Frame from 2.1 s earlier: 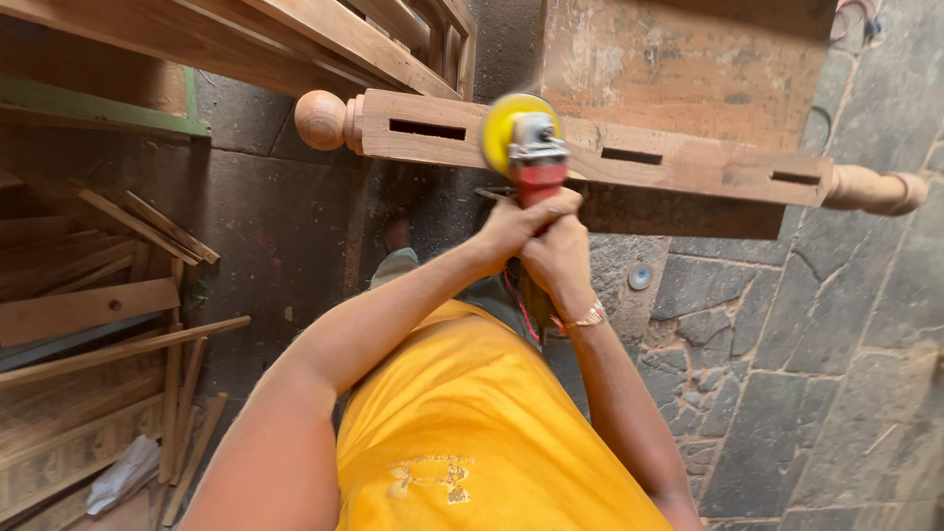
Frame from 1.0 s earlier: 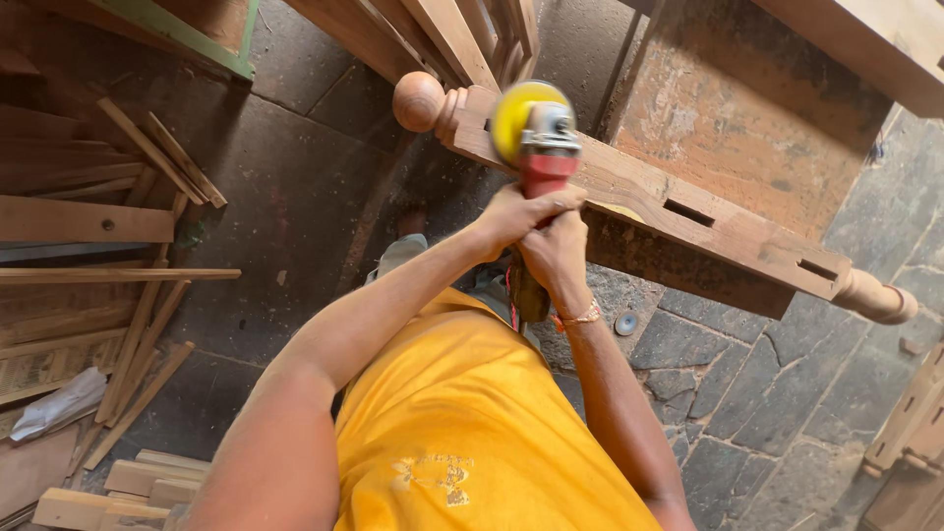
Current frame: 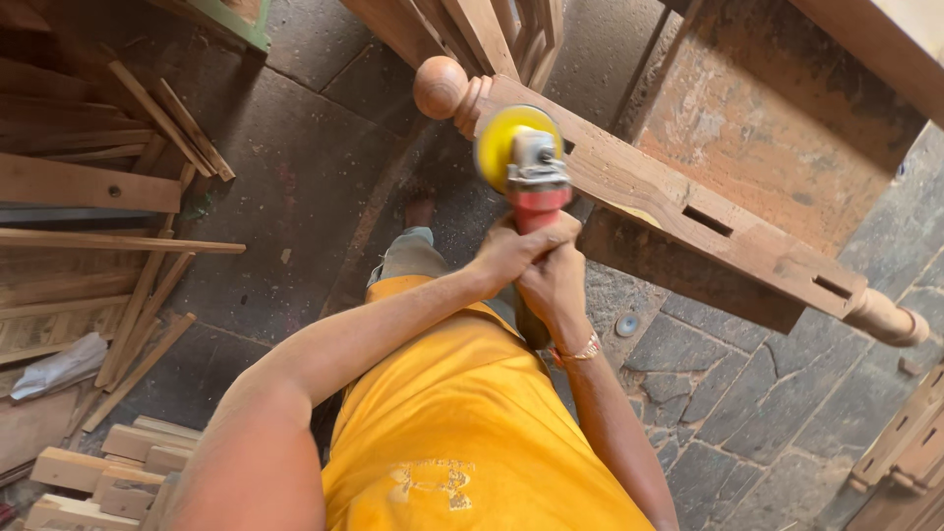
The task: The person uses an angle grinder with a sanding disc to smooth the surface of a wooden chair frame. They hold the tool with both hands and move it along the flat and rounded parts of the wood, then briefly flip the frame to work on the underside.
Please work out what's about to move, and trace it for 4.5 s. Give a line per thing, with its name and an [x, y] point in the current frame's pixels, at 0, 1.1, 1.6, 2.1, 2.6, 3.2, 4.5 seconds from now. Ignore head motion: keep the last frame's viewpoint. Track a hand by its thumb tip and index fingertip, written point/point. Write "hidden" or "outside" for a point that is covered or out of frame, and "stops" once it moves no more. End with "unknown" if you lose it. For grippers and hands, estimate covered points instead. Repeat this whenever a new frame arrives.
red angle grinder with yellow sanding disc: [538, 201] [548, 163] [603, 199] [679, 244] [707, 266] [697, 290] [699, 258]
left hand: [564, 229]/[554, 214] [576, 192]/[568, 197] [628, 228]/[619, 223] [706, 275]/[690, 273] [726, 297]/[696, 294] [720, 319]/[703, 314] [723, 289]/[706, 280]
right hand: [523, 246]/[537, 227] [521, 211]/[536, 196] [573, 236]/[589, 224] [645, 271]/[662, 261] [676, 293]/[685, 280] [670, 323]/[681, 310] [676, 307]/[681, 301]

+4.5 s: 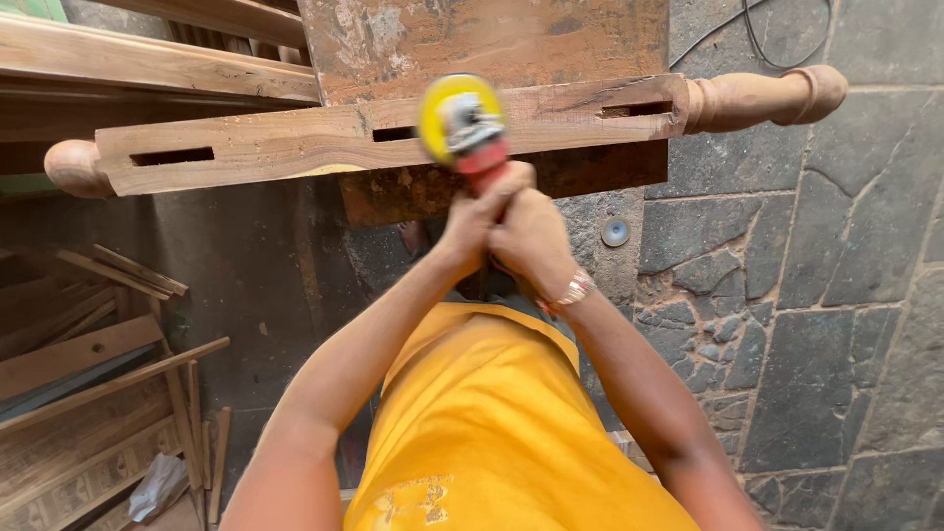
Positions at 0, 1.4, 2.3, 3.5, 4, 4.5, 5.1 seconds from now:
red angle grinder with yellow sanding disc: [482, 161] [564, 173] [400, 171] [646, 156] [664, 159] [657, 209] [635, 196]
left hand: [513, 182]/[517, 176] [589, 197]/[590, 200] [443, 183]/[451, 182] [683, 183]/[667, 192] [706, 184]/[688, 196] [692, 240]/[673, 247] [667, 221]/[658, 224]
right hand: [491, 224]/[501, 213] [538, 222]/[559, 201] [416, 223]/[434, 203] [619, 206]/[627, 198] [628, 210]/[643, 208] [621, 252]/[636, 250] [621, 246]/[626, 248]

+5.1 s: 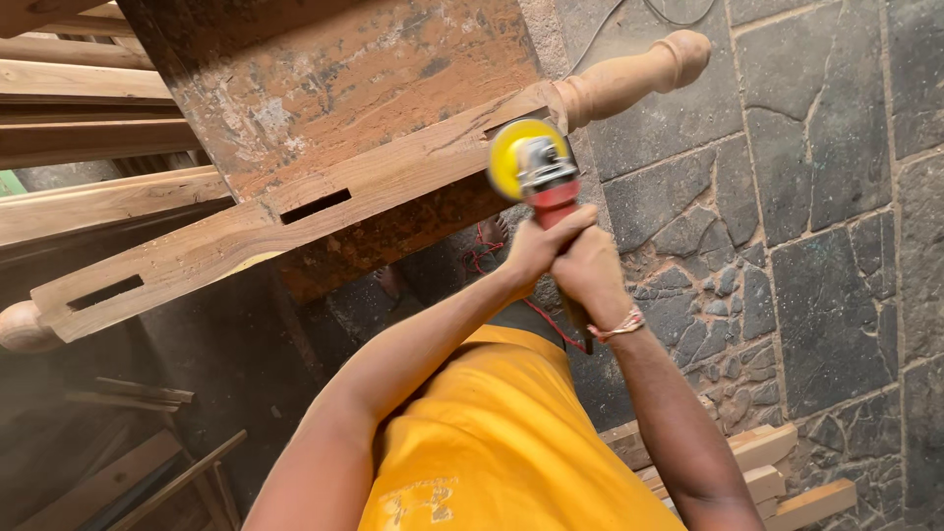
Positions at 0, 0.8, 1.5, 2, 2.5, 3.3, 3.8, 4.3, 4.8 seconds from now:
red angle grinder with yellow sanding disc: [553, 198] [515, 190] [482, 187] [557, 150] [560, 192] [521, 147] [526, 169] [548, 147] [557, 200]
left hand: [584, 215]/[582, 218] [546, 206]/[547, 209] [523, 196]/[521, 203] [594, 164]/[590, 176] [591, 213]/[584, 222] [552, 166]/[557, 169] [557, 188]/[556, 197] [585, 162]/[580, 172] [588, 219]/[585, 225]
right hand: [557, 247]/[564, 247] [524, 245]/[534, 240] [504, 240]/[509, 237] [545, 211]/[563, 199] [548, 244]/[562, 237] [516, 206]/[526, 192] [523, 228]/[527, 225] [549, 207]/[560, 202] [546, 247]/[557, 239]

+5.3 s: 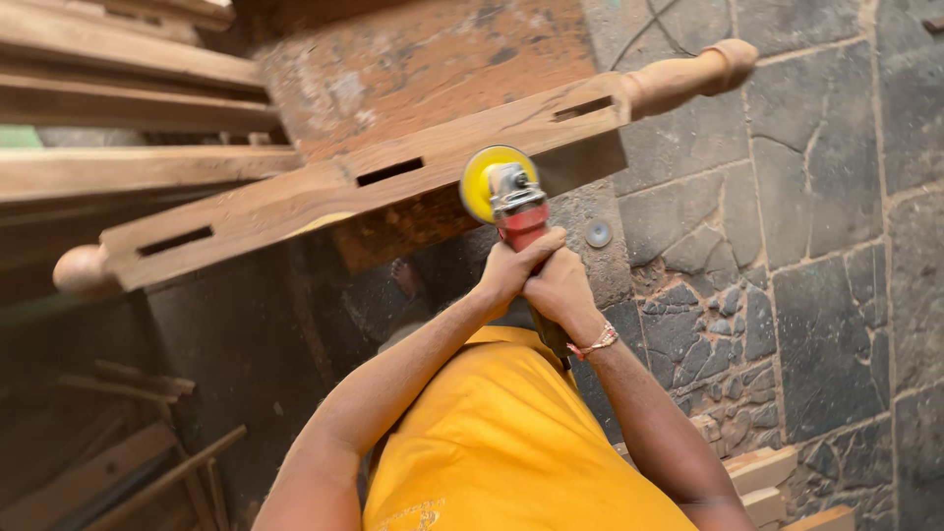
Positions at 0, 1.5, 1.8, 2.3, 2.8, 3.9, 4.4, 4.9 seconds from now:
red angle grinder with yellow sanding disc: [522, 223] [248, 247] [286, 233] [335, 219] [392, 201] [296, 245] [368, 248] [384, 234]
left hand: [553, 237]/[549, 243] [273, 242]/[303, 237] [311, 236]/[336, 232] [359, 223]/[376, 217] [415, 208]/[427, 206] [324, 251]/[337, 241] [391, 260]/[403, 255] [407, 250]/[423, 241]
right hand: [522, 272]/[530, 264] [286, 284]/[299, 251] [303, 275]/[326, 247] [346, 262]/[360, 236] [403, 245]/[416, 228] [327, 296]/[341, 274] [371, 295]/[385, 278] [383, 284]/[389, 264]

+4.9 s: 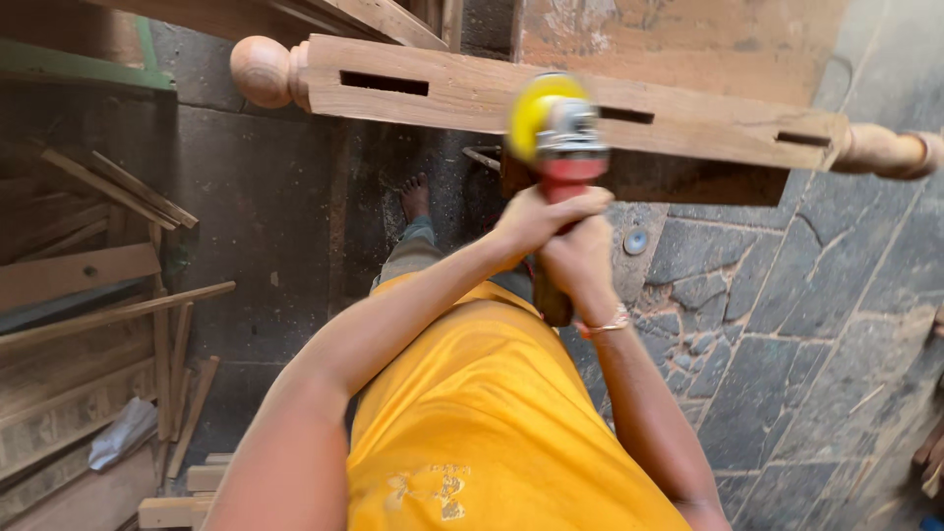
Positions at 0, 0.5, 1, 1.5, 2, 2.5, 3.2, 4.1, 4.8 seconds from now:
red angle grinder with yellow sanding disc: [568, 173] [525, 154] [528, 149] [434, 111] [523, 126] [377, 96] [547, 139] [702, 168] [816, 191]
left hand: [596, 201]/[594, 196] [559, 173]/[554, 169] [560, 172]/[557, 171] [471, 126]/[476, 132] [555, 149]/[552, 146] [420, 110]/[432, 114] [581, 159]/[572, 156] [745, 190]/[723, 192] [868, 223]/[814, 233]
right hand: [542, 221]/[551, 203] [507, 204]/[519, 186] [505, 199]/[518, 179] [427, 169]/[451, 138] [509, 178]/[530, 156] [379, 154]/[410, 109] [535, 189]/[550, 168] [676, 210]/[694, 195] [772, 220]/[773, 223]

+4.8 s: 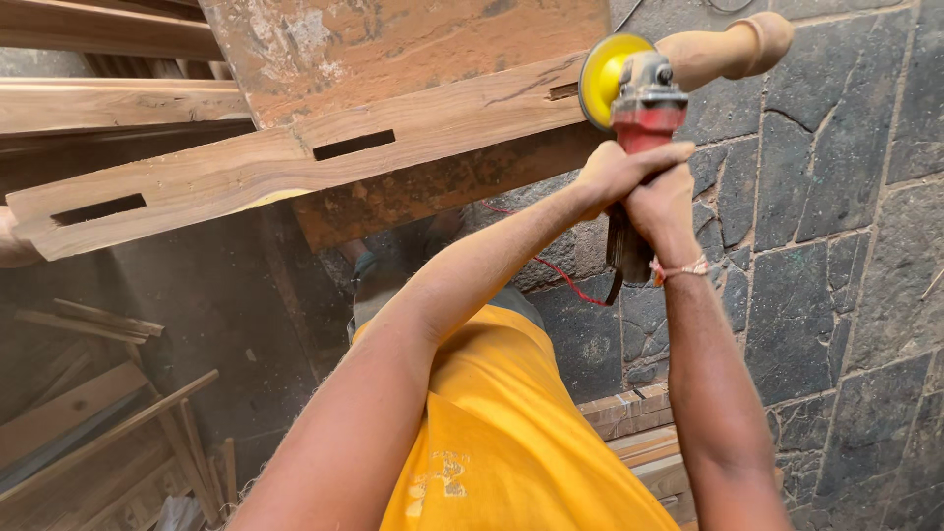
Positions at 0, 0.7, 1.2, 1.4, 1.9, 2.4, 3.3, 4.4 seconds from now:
red angle grinder with yellow sanding disc: [646, 124] [480, 187] [237, 221] [130, 231] [397, 206] [316, 207] [459, 163] [472, 201]
left hand: [694, 147]/[665, 169] [508, 212]/[512, 214] [268, 227]/[313, 225] [166, 232]/[217, 217] [413, 237]/[434, 224] [351, 221]/[377, 230] [487, 182]/[494, 183] [497, 226]/[498, 225]
right hand: [617, 170]/[627, 169] [466, 241]/[481, 230] [249, 283]/[263, 251] [161, 287]/[186, 250] [406, 261]/[416, 243] [323, 272]/[331, 246] [458, 219]/[475, 206] [461, 252]/[473, 246]

